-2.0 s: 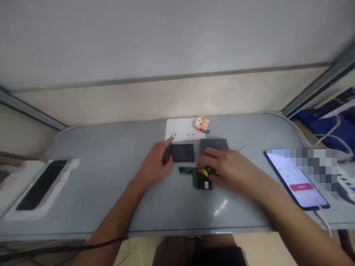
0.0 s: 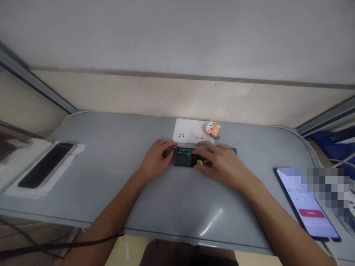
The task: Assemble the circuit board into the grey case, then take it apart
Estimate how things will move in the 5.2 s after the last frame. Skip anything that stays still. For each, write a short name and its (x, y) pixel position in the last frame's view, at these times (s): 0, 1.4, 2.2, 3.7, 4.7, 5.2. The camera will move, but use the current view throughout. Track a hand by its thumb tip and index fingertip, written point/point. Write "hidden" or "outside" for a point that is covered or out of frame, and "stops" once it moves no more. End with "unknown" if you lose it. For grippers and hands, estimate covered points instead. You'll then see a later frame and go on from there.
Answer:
black and yellow screwdriver: (202, 162) (229, 134) (227, 142) (226, 149) (221, 147) (218, 146)
tiny black screw: (202, 138) (199, 132) (196, 152) hidden hidden hidden
left hand: (173, 150)/(178, 146) (193, 163)/(198, 150) (188, 157)/(191, 150) (191, 157)/(192, 157) (196, 163)/(197, 152) (195, 162)/(197, 152)
right hand: (199, 163)/(193, 153) (244, 124)/(230, 132) (241, 124)/(233, 137) (230, 136)/(223, 147) (220, 147)/(219, 142) (215, 145)/(215, 142)

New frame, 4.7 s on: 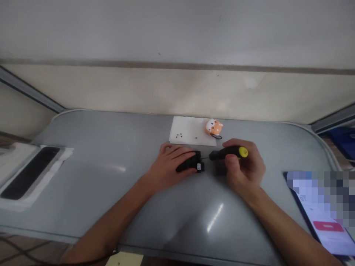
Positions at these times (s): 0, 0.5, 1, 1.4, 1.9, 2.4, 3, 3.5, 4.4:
black and yellow screwdriver: (225, 154) (222, 152) (221, 149) (213, 147) (216, 139) (216, 145) (221, 142) (223, 143) (226, 142)
left hand: (195, 168)/(197, 156) (194, 167)/(197, 155) (195, 168)/(196, 158) (195, 167)/(194, 161) stops
right hand: (225, 154)/(223, 148) (218, 151)/(217, 147) (219, 149)/(216, 146) (212, 147)/(206, 144) (207, 127)/(214, 134) (211, 133)/(216, 139) (224, 123)/(221, 136) (228, 122)/(220, 134) (225, 121)/(224, 134)

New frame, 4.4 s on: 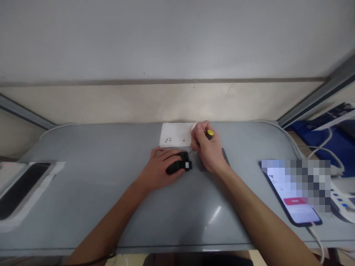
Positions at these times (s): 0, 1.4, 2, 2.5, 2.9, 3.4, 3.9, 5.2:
black and yellow screwdriver: (203, 140) (196, 139) (199, 140) (198, 142) (194, 141) (195, 140) (200, 139) (198, 138)
tiny black screw: (184, 140) (184, 140) (184, 140) (184, 140) (184, 140) (184, 140) (184, 140) (170, 152)
left hand: (182, 167)/(182, 162) (182, 167)/(182, 162) (182, 167)/(182, 164) (182, 167)/(183, 162) (182, 167)/(182, 162) (182, 168)/(183, 162) (182, 168)/(183, 162) (171, 153)/(172, 153)
right hand: (199, 122)/(202, 134) (205, 122)/(196, 129) (194, 130)/(202, 136) (196, 126)/(202, 136) (199, 124)/(190, 132) (198, 124)/(197, 133) (202, 121)/(201, 133) (210, 119)/(204, 131)

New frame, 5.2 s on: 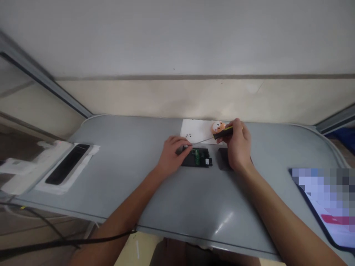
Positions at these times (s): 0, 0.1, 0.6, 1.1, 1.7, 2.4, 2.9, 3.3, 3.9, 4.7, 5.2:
black and yellow screwdriver: (222, 134) (222, 134) (221, 135) (220, 134) (214, 138) stops
left hand: (191, 147)/(192, 147) (190, 146)/(191, 147) (189, 146)/(190, 147) (186, 146)/(188, 140) (183, 145)/(188, 149) stops
right hand: (238, 115)/(228, 128) (238, 115)/(228, 128) (237, 117)/(228, 129) (235, 117)/(227, 128) (224, 121)/(219, 130) (224, 121)/(220, 131) (224, 120)/(220, 131) (225, 120)/(220, 131) (224, 120)/(220, 131) (224, 120)/(220, 130) (218, 122)/(217, 131)

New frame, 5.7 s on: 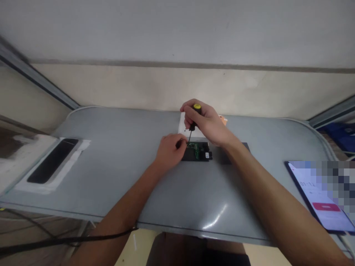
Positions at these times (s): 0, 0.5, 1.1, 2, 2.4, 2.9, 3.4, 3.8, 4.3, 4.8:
black and yellow screwdriver: (194, 122) (201, 123) (198, 122) (197, 121) (199, 119) (197, 119) (198, 119) (200, 116) (200, 117) (201, 121)
right hand: (183, 105)/(183, 114) (204, 90)/(205, 118) (197, 99)/(198, 113) (203, 93)/(195, 110) (202, 92)/(192, 107) (211, 89)/(183, 105) (209, 90)/(192, 103) (210, 89)/(190, 104) (206, 91)/(188, 103) (200, 92)/(194, 112)

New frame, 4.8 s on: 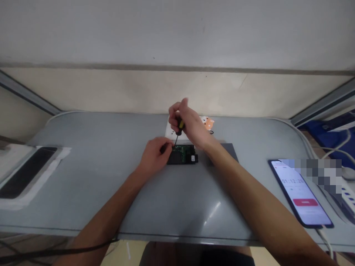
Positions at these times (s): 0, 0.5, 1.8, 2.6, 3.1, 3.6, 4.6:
black and yellow screwdriver: (180, 126) (185, 124) (177, 128) (182, 123) (180, 123) (212, 132) (205, 132)
left hand: (170, 144)/(174, 146) (170, 144)/(174, 145) (169, 144)/(173, 147) (169, 144)/(173, 147) (169, 144)/(174, 146) (171, 144)/(175, 145) (187, 161)/(189, 154)
right hand: (175, 98)/(174, 117) (180, 100)/(179, 117) (176, 106)/(177, 116) (172, 107)/(173, 118) (172, 107)/(173, 112) (217, 110)/(213, 121) (212, 116)/(203, 126)

